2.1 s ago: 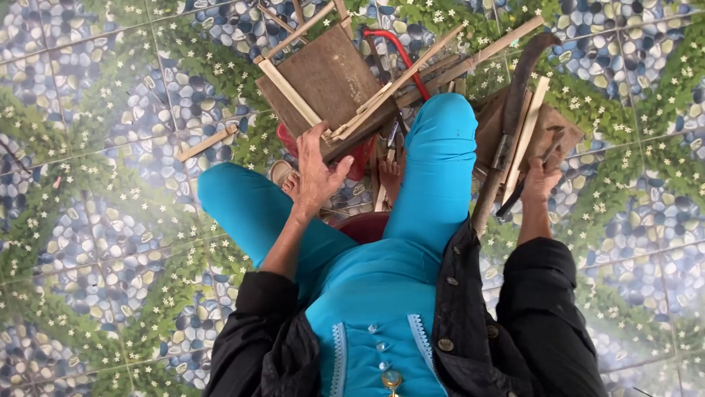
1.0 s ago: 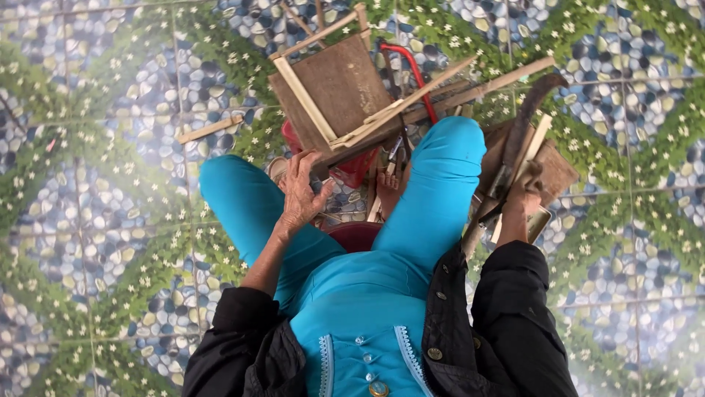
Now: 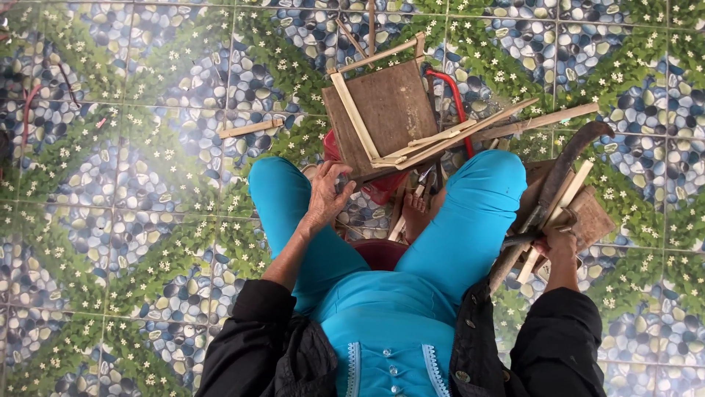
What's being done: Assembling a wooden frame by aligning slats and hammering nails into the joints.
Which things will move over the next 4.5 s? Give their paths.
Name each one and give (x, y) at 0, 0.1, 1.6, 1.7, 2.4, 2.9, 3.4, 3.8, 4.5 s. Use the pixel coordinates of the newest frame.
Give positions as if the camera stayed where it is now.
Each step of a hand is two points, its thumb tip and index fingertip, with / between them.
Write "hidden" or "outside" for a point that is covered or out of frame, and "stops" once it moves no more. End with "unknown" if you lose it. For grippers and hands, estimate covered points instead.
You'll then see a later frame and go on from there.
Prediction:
wooden slat frame: (361, 116) (361, 116) (359, 140) (359, 140) (364, 131) (363, 126) (363, 127) (366, 134) (367, 133)
left hand: (353, 182)/(352, 172) (352, 179)/(351, 169) (370, 79)/(373, 65) (368, 72)/(372, 65) (362, 60)/(367, 45) (349, 60)/(354, 50) (344, 67)/(348, 55) (349, 118)/(330, 118) (355, 119)/(330, 103)
right hand: (543, 231)/(543, 238) (545, 231)/(546, 239) (568, 257)/(562, 252) (573, 253)/(569, 251) (610, 120)/(597, 120) (405, 25)/outside (384, 32)/(384, 26) (373, 20)/(370, 16) (350, 31)/(349, 28)

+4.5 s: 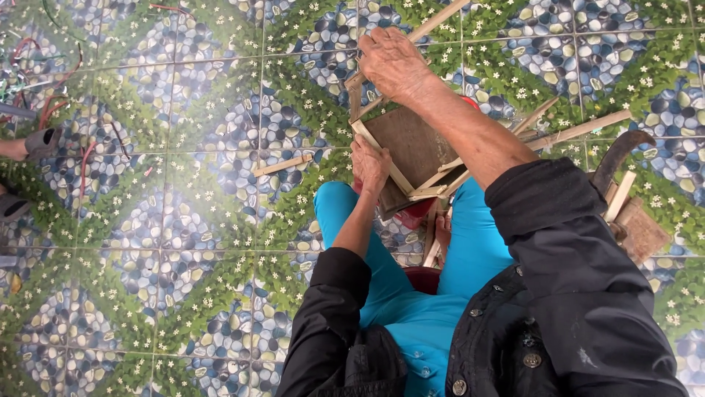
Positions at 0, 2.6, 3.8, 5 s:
wooden slat frame: (397, 160) (447, 135) (485, 127) (466, 99)
left hand: (384, 148)/(358, 134) (405, 110)/(397, 91) (460, 181)/(439, 135) (451, 137)/(407, 87)
right hand: (377, 69)/(376, 66) (532, 44)/(531, 56) (572, 61)/(570, 62) unknown

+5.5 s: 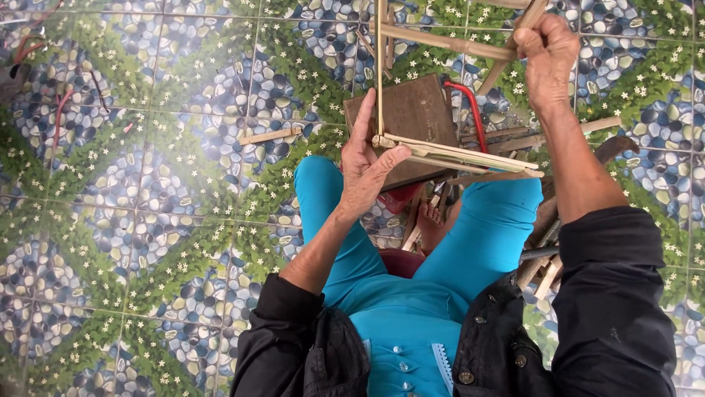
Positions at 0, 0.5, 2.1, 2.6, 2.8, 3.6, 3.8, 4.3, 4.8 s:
wooden slat frame: (435, 94) (422, 119) (164, 175) (208, 201) (224, 210) (253, 230) (253, 231) (245, 233) (242, 235)
left hand: (403, 150)/(369, 101) (388, 172)/(361, 123) (124, 203)/(86, 168) (188, 251)/(168, 230) (206, 256)/(187, 238) (239, 268)/(226, 248) (243, 270)/(229, 250) (241, 268)/(232, 260) (227, 264)/(211, 270)
right hand: (519, 25)/(524, 40) (504, 61)/(502, 66) unknown

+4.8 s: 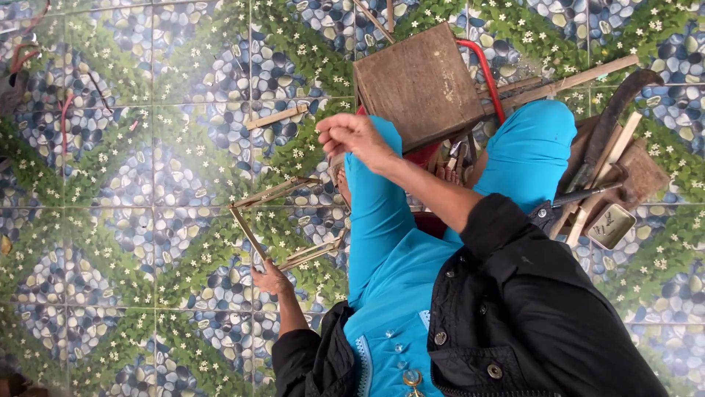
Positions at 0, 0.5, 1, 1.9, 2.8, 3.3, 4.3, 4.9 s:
claw hammer: (589, 192) (589, 192) (589, 192) (587, 197) (590, 183) (589, 177) (595, 182) (595, 182)
left hand: (266, 255)/(250, 263) (342, 191)/(345, 178) (430, 191)/(435, 192) (443, 205)/(442, 209) (424, 216)/(422, 217) (428, 223)/(428, 230) (423, 219)/(421, 224) (425, 215)/(423, 220)
right hand: (333, 131)/(320, 124) (380, 170)/(368, 159) (478, 185)/(468, 172) (582, 189)/(580, 202) (589, 174)/(588, 191) (581, 173)/(581, 176) (610, 199)/(605, 205) (593, 198)/(595, 209)

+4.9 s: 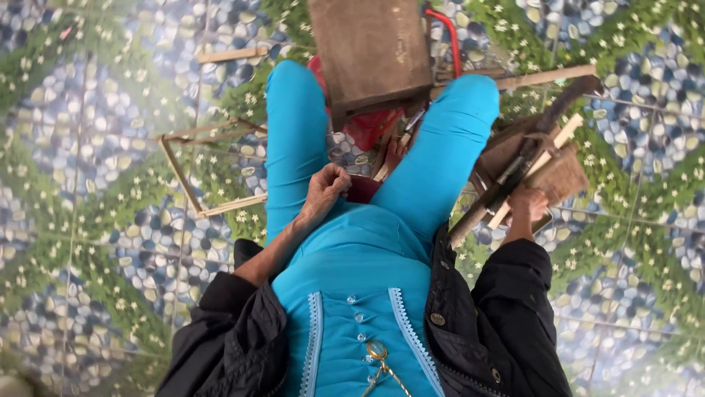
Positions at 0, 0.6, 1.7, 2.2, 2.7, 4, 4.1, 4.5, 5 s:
claw hammer: (518, 171) (518, 171) (518, 171) (518, 171) (523, 163) (403, 141) (400, 144) (400, 150) (400, 152)
short brown bamboo slat: (538, 163) (598, 129) (344, 43) stops
left hand: (350, 177)/(348, 181) (334, 143)/(336, 148) (342, 91)/(342, 87) (341, 84)/(340, 89) (339, 82)/(339, 84) (345, 100)/(344, 96) stops
right hand: (524, 185)/(524, 196) (570, 130)/(563, 132) (367, 99)/(363, 94) (544, 191)/(535, 193) (505, 180)/(521, 184) (393, 156)/(389, 153) (390, 159)/(386, 156) (389, 164)/(385, 163) (389, 165)/(385, 165)

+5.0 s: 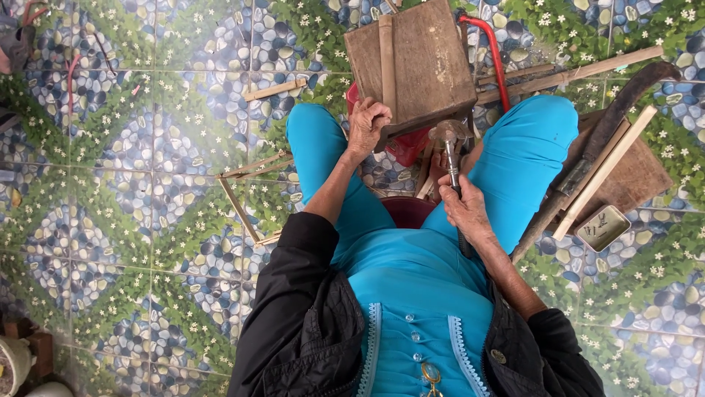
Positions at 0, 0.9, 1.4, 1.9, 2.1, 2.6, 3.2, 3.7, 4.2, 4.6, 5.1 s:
claw hammer: (454, 173) (415, 149) (415, 146) (415, 146) (420, 141) (420, 142) (416, 145) (420, 141) (420, 147) (417, 143) (415, 142)
right hand: (442, 186)/(438, 186) (411, 166)/(410, 163) (409, 165)/(418, 165) (410, 165)/(419, 165) (413, 162)/(417, 161) (412, 162)/(419, 161) (412, 163)/(423, 165) (417, 158)/(427, 161) (416, 164)/(425, 169) (416, 163)/(426, 169) (417, 156)/(426, 161)

